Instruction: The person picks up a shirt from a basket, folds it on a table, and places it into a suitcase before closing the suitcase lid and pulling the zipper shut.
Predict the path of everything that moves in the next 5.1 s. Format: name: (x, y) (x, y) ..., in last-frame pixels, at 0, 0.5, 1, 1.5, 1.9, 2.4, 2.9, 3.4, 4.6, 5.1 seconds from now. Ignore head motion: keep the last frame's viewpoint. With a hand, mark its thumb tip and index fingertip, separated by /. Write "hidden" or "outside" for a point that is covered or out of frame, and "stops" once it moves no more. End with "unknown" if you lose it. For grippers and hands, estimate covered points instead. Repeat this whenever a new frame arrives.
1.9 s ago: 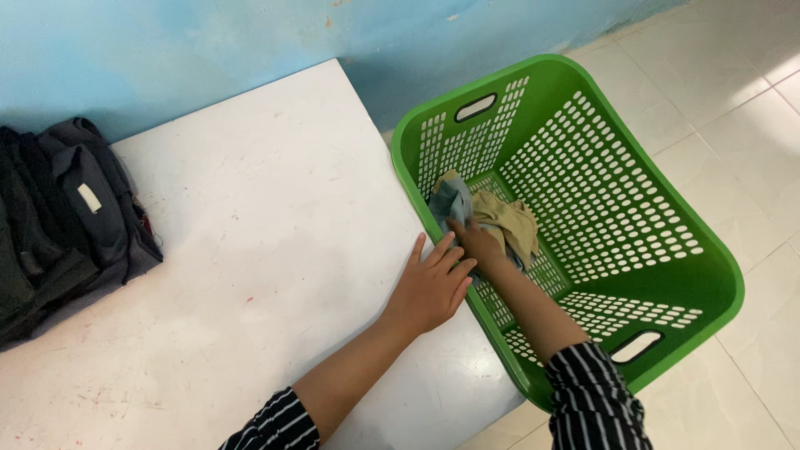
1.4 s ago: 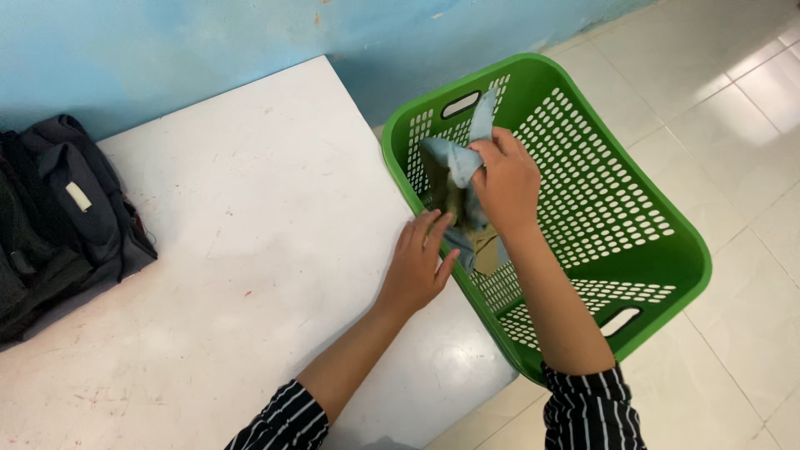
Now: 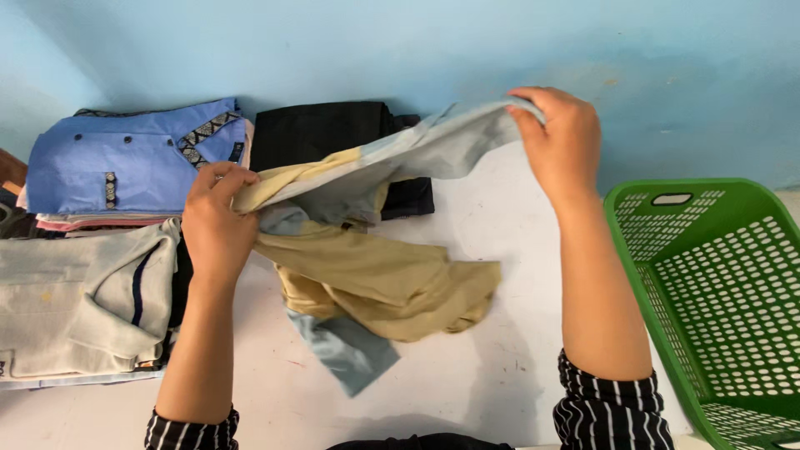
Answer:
yellow and grey-blue shirt: (362, 250) (339, 230) (324, 247) (341, 301) (376, 257) (376, 297) (400, 216) (408, 216) (434, 307) (421, 302)
left hand: (245, 210)/(252, 179) (175, 207)/(173, 186) (275, 213)/(291, 180) (310, 249)/(292, 232) (419, 332)/(403, 302) (204, 306)/(225, 282) (244, 119)/(246, 74) (324, 303)/(307, 261) (286, 414)/(293, 384) (259, 213)/(241, 212)
right hand: (511, 106)/(515, 93) (655, 163)/(656, 166) (454, 280)/(439, 264) (324, 258)/(296, 221) (429, 138)/(441, 115) (575, 243)/(566, 214) (540, 127)/(562, 115) (526, 232)/(550, 213) (591, 377)/(588, 373) (520, 217)/(535, 195)

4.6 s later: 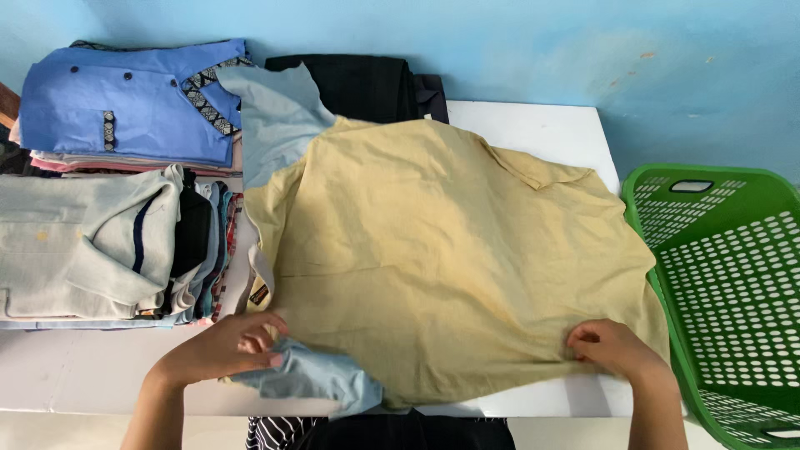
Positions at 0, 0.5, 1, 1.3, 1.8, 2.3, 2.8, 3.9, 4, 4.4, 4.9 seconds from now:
yellow and grey-blue shirt: (431, 262) (417, 260) (419, 243) (415, 219) (416, 219) (419, 220) (432, 225) (416, 202) (415, 203) (419, 209) (420, 203)
left hand: (279, 356)/(287, 330) (256, 161)/(238, 160) (225, 99)/(221, 88) (279, 124)/(240, 89) (344, 283)/(352, 242) (348, 285)/(355, 246) (367, 281)/(375, 244) (274, 291)/(270, 263) (286, 302)/(276, 264) (284, 267)/(276, 260) (269, 237)/(259, 240)
right hand: (578, 341)/(574, 338) (522, 182)/(539, 161) (585, 125)/(574, 122) (520, 129)/(568, 103) (495, 251)/(504, 225) (632, 250)/(657, 248) (647, 258)/(668, 252) (366, 234)/(399, 219) (383, 257)/(406, 243) (463, 283)/(480, 272) (465, 223)/(485, 218)

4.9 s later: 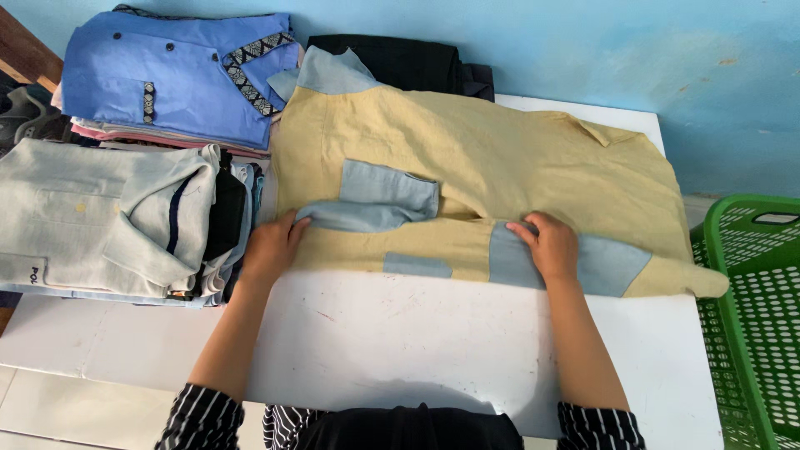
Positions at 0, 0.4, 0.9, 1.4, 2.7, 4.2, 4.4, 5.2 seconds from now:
yellow and grey-blue shirt: (462, 200) (474, 230) (463, 223) (464, 209) (468, 196) (480, 202) (482, 206) (488, 206)
left hand: (305, 220)/(294, 223) (298, 247)/(285, 237) (468, 249)/(467, 237) (466, 252)/(470, 234) (445, 236)/(471, 227) (388, 298)/(407, 275) (331, 290)/(343, 262) (334, 252)/(338, 250)
right hand: (507, 225)/(529, 222) (510, 273)/(531, 270) (605, 248)/(614, 249) (604, 205)/(614, 196) (666, 260)/(687, 264) (451, 209)/(449, 197) (399, 199)/(407, 179) (387, 312)/(388, 287)

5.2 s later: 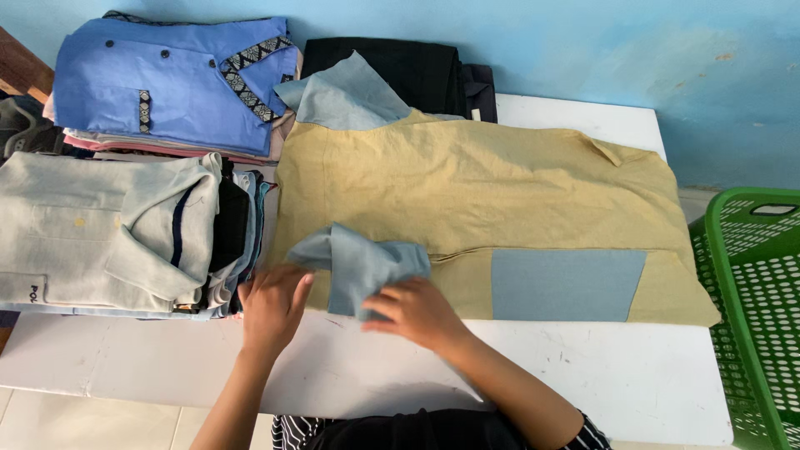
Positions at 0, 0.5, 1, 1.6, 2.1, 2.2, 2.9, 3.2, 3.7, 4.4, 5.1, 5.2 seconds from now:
yellow and grey-blue shirt: (469, 225) (469, 227) (469, 221) (471, 258) (467, 261) (463, 262) (464, 266) (467, 289) (479, 295) (486, 297) (477, 290) (480, 290)
left hand: (309, 280)/(313, 275) (330, 234)/(323, 240) (355, 236)/(346, 217) (367, 286)/(361, 244) (306, 139)/(285, 122) (306, 130)/(287, 127) (279, 166)/(274, 152) (296, 222)/(293, 210) (304, 234)/(304, 215) (318, 292)/(311, 256) (328, 230)/(317, 205) (361, 238)/(358, 213)
right hand: (366, 342)/(366, 314) (406, 259)/(408, 243) (552, 227)/(563, 216) (573, 279)/(587, 255) (581, 198)/(586, 174) (589, 193)/(594, 173) (663, 249)/(661, 236) (626, 292)/(619, 276) (381, 231)/(389, 209) (399, 279)/(399, 263) (585, 283)/(593, 274) (648, 295)/(659, 289)

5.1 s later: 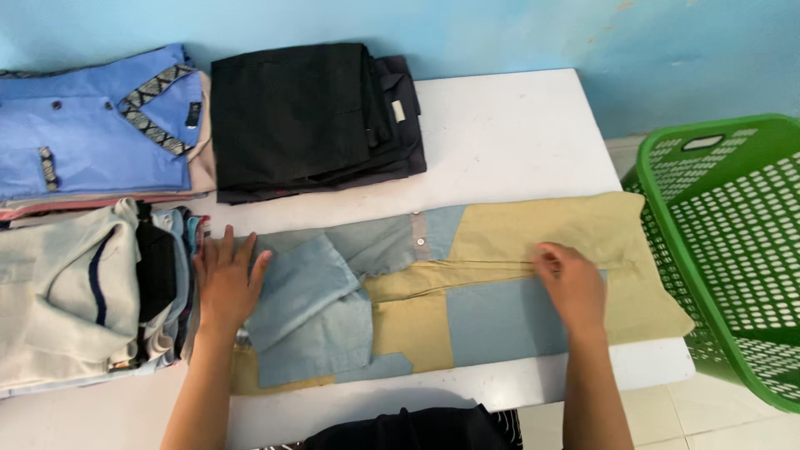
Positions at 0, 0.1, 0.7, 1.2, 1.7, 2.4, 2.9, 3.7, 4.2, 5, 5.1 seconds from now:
yellow and grey-blue shirt: (431, 288) (434, 287) (435, 280) (439, 278) (440, 280) (440, 284) (433, 290) (361, 265) (352, 269) stops
left hand: (269, 257)/(253, 233) (302, 259)/(294, 235) (383, 266)/(381, 260) (393, 280)/(389, 275) (400, 273)/(402, 236) (399, 275)/(393, 272) (260, 248)/(235, 243) (151, 214)/(115, 213) (91, 318)/(47, 310) (210, 357)/(194, 333) (246, 344)/(236, 316)
right hand: (535, 259)/(541, 248) (598, 258)/(608, 250) (608, 240)/(620, 239) (628, 234)/(633, 235) (643, 198)/(660, 186) (625, 229)/(645, 206) (539, 210)/(540, 202) (460, 189)/(461, 176) (403, 208)/(401, 184) (185, 290)/(183, 256) (184, 295)/(187, 241)

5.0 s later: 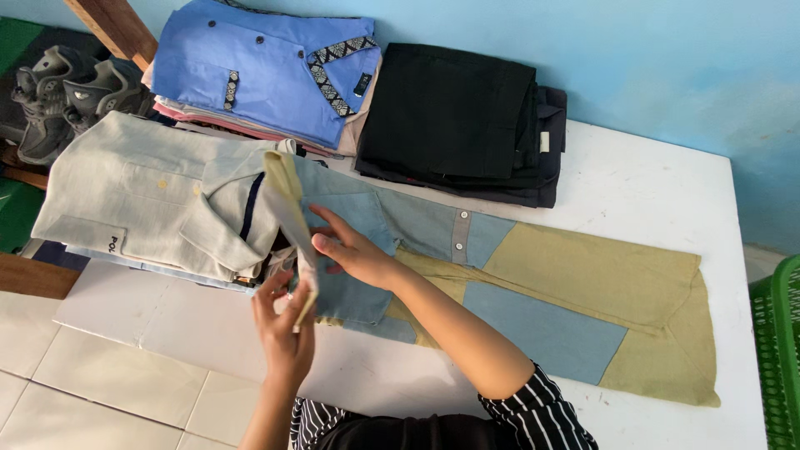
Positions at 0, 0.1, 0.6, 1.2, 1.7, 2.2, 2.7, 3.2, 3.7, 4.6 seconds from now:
yellow and grey-blue shirt: (462, 281) (465, 282) (498, 281) (574, 292) (565, 290) (554, 284) (556, 286) (553, 286) (564, 286) (467, 116)
left hand: (309, 305)/(307, 279) (345, 307)/(351, 280) (385, 288)/(391, 263) (486, 298)/(497, 255) (497, 208)/(483, 201) (486, 201)/(468, 200) (526, 281)/(524, 239) (464, 268)/(440, 248) (474, 247)/(471, 236) (366, 94)/(353, 69)
right hand: (319, 239)/(315, 208) (317, 244)/(324, 197) (452, 241)/(460, 231) (670, 315)/(688, 295) (673, 301)/(685, 284) (671, 264)/(690, 252) (607, 258)/(624, 237) (641, 303)/(689, 309) (660, 300)/(668, 289) (550, 152)/(568, 139)

